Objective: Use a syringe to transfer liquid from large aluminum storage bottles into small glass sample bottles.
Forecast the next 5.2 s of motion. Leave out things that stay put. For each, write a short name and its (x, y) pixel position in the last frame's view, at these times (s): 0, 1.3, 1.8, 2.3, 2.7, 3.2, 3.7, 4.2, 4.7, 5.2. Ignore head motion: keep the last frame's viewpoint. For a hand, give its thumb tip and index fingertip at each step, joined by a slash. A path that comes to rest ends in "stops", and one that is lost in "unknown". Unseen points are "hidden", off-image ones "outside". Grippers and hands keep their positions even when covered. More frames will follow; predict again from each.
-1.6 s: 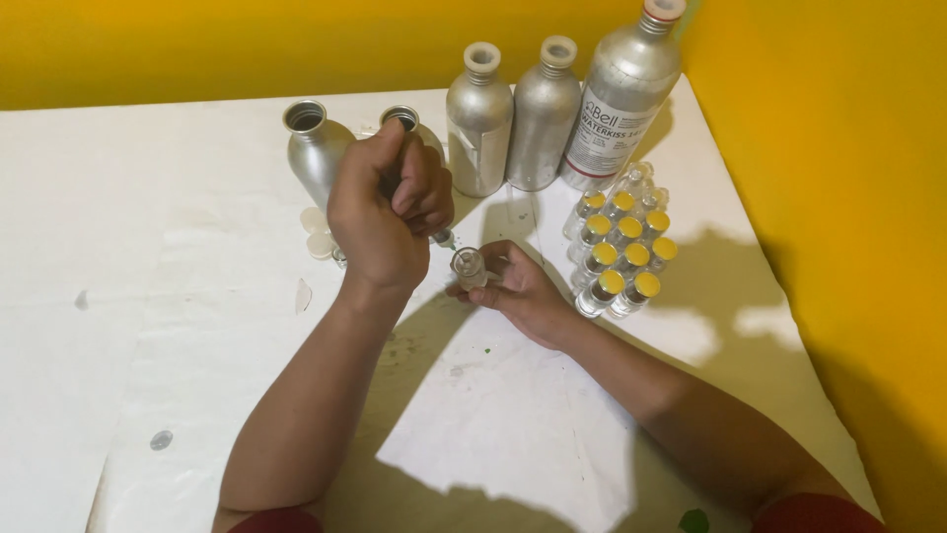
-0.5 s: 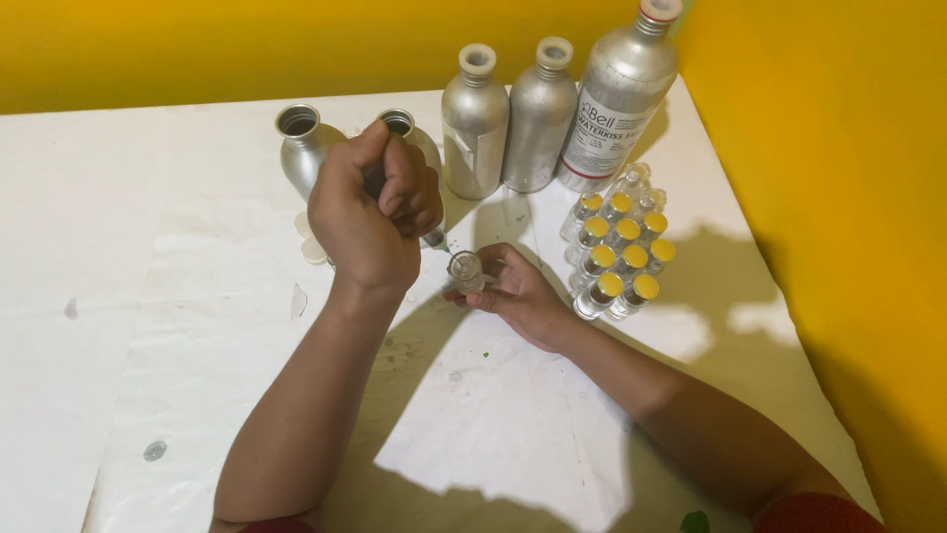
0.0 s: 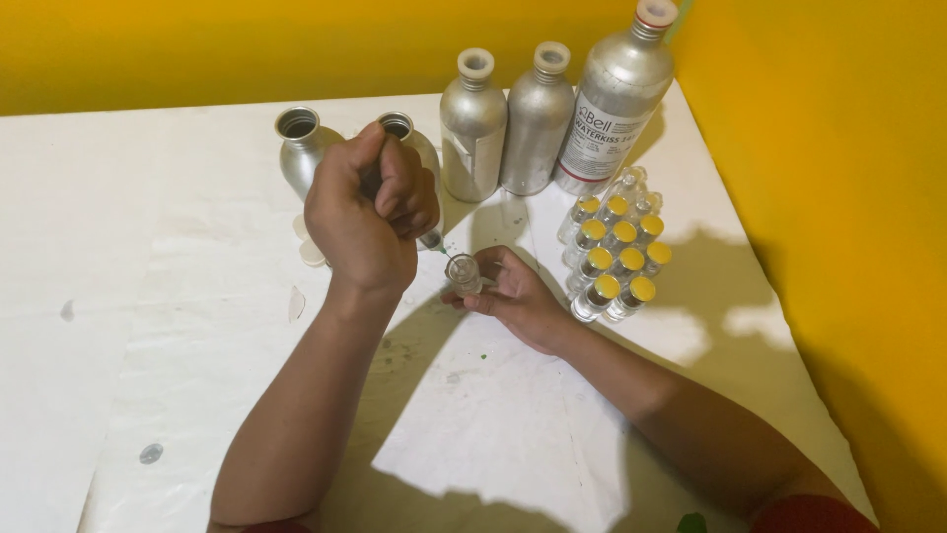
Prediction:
plastic syringe with green needle hub: (402, 190) (194, 139) (122, 81) (182, 30) (224, 27) (226, 29) (237, 41) (227, 31) (222, 32) (216, 27)
left hand: (365, 127)/(376, 209) (53, 131)/(109, 109) outside outside outside outside outside outside outside/(231, 4) outside

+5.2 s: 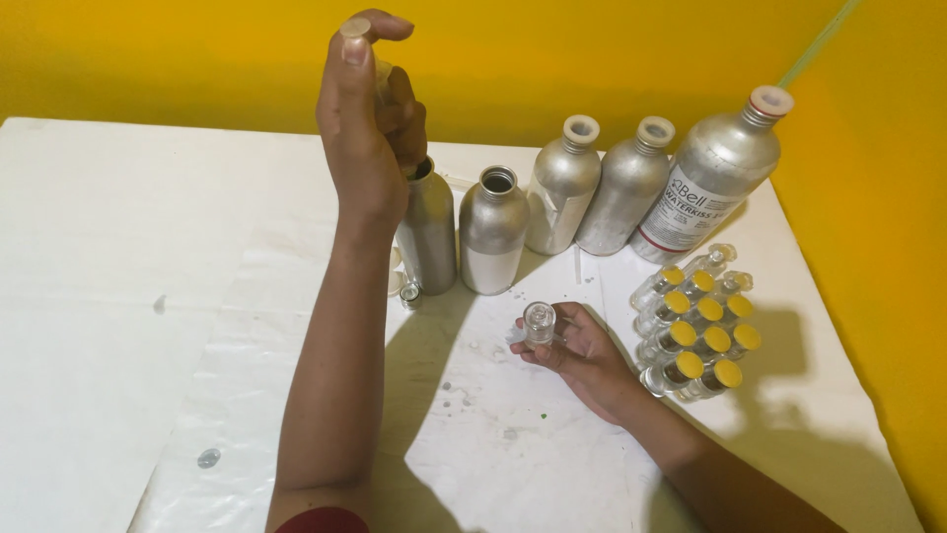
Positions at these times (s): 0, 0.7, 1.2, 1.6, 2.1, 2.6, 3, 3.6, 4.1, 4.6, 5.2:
plastic syringe with green needle hub: (386, 92) (389, 96) (387, 94) (388, 95) (388, 97) (378, 89) (362, 92) (355, 178) (512, 199) (533, 212) (560, 227)
left hand: (343, 55)/(399, 35) (345, 56)/(401, 30) (339, 60)/(395, 34) (349, 62)/(401, 24) (346, 56)/(398, 11) (339, 57)/(379, 1) (313, 66)/outside (338, 168)/(282, 79) (485, 161)/(491, 113) (521, 174)/(525, 134) (557, 189)/(570, 157)

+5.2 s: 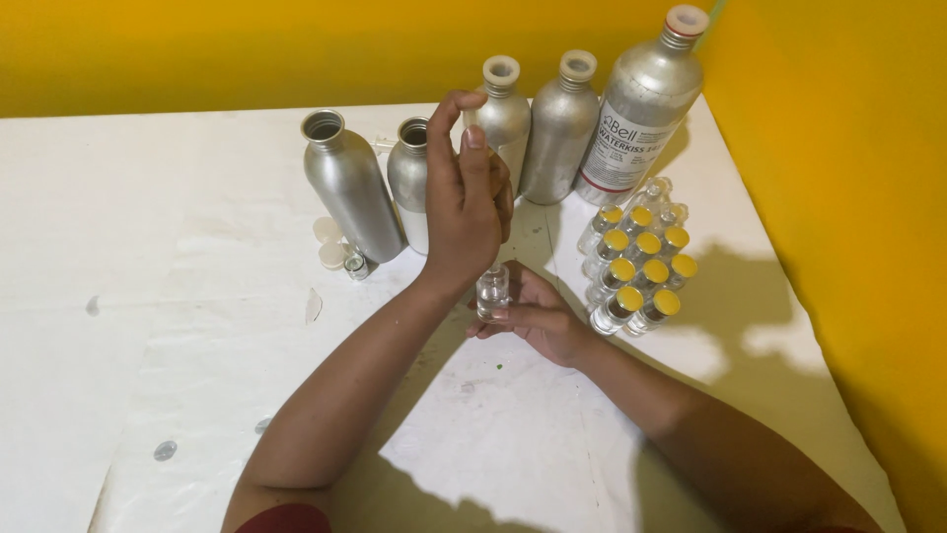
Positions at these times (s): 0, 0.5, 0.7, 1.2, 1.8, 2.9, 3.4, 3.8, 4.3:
left hand: (470, 134)/(481, 99) (476, 141)/(484, 107) (473, 146)/(491, 106) (474, 149)/(492, 111) (477, 151)/(494, 115) (473, 151)/(486, 115) (471, 147)/(481, 107) (469, 148)/(491, 122) (464, 147)/(489, 124)
right hand: (502, 315)/(485, 284) (503, 315)/(486, 285) (501, 311)/(487, 283) (504, 311)/(487, 287) (505, 307)/(491, 288) (515, 317)/(496, 297) (511, 318)/(491, 304) stops

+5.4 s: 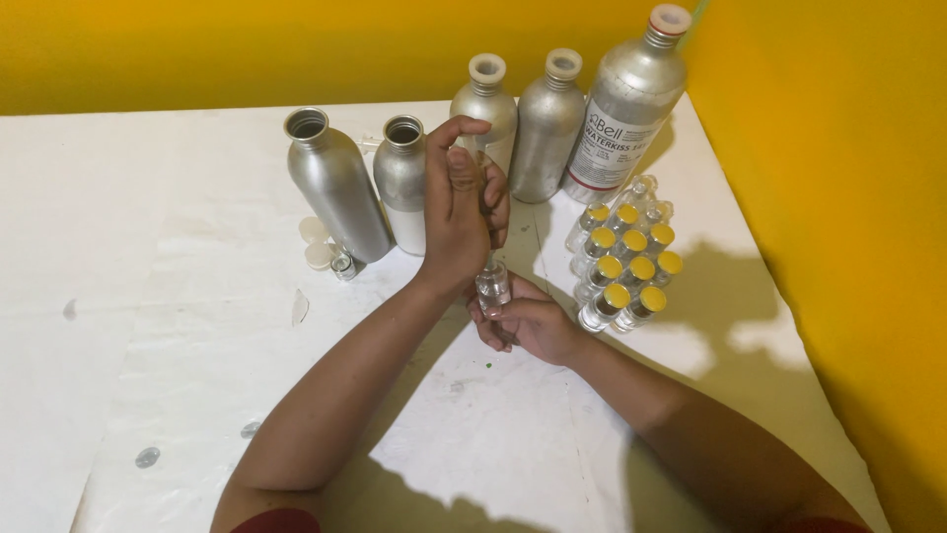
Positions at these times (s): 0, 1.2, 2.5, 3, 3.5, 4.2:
plastic syringe with green needle hub: (482, 192) (479, 196) (478, 199) (465, 190) (151, 61) (225, 26)
left hand: (446, 151)/(475, 125) (443, 148)/(473, 129) (444, 148)/(474, 134) (444, 139)/(477, 141) (48, 49)/outside outside

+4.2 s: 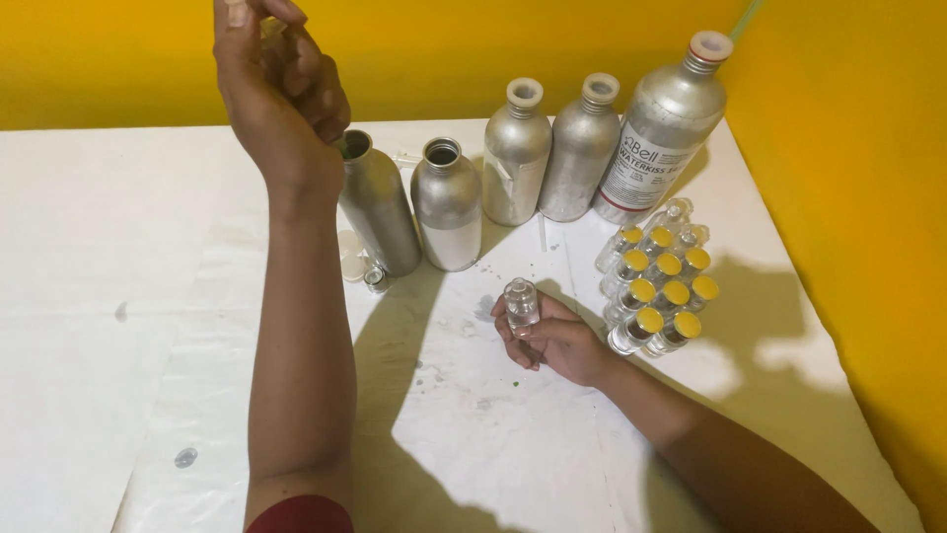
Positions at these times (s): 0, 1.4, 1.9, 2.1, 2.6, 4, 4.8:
plastic syringe with green needle hub: (289, 62) (303, 67) (304, 64) (303, 64) (300, 63) (293, 58) (238, 64)
left hand: (229, 20)/(283, 28) (245, 21)/(304, 1) (245, 22)/outside (243, 21)/outside (243, 26)/outside (234, 20)/outside (188, 69)/outside

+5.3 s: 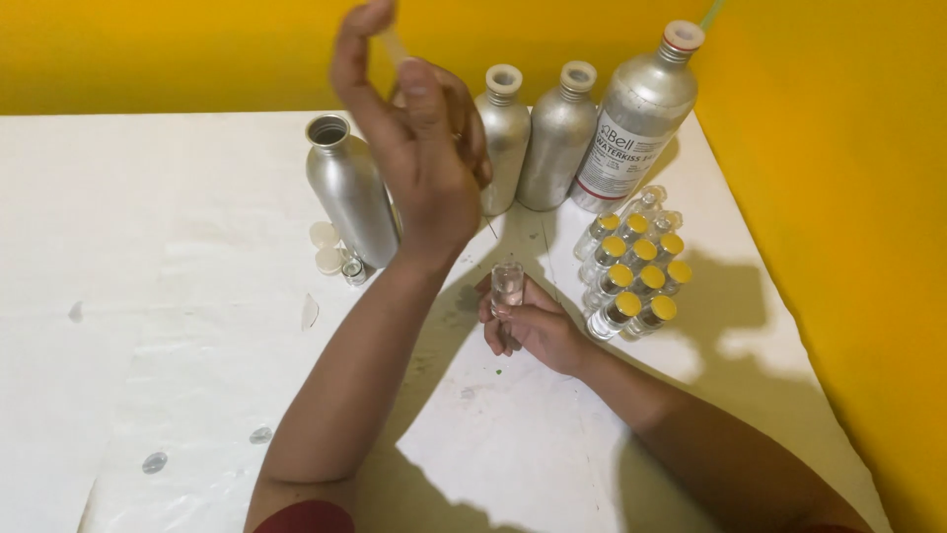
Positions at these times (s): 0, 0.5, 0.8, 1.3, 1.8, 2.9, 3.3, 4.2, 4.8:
plastic syringe with green needle hub: (434, 113) (496, 155) (514, 184) (515, 195) (512, 193) (506, 201) stops
left hand: (404, 78)/(381, 11) (498, 115)/(495, 73) (518, 149)/(522, 118) (516, 154)/(525, 136) (518, 159)/(521, 134) (507, 159)/(510, 138) stops
right hand: (506, 313)/(485, 289) (502, 319)/(486, 296) (488, 321)/(491, 314) (492, 314)/(504, 334) (491, 309)/(505, 325) (483, 312)/(505, 329) (483, 313)/(504, 334) (482, 313)/(501, 329) (482, 313)/(495, 322)

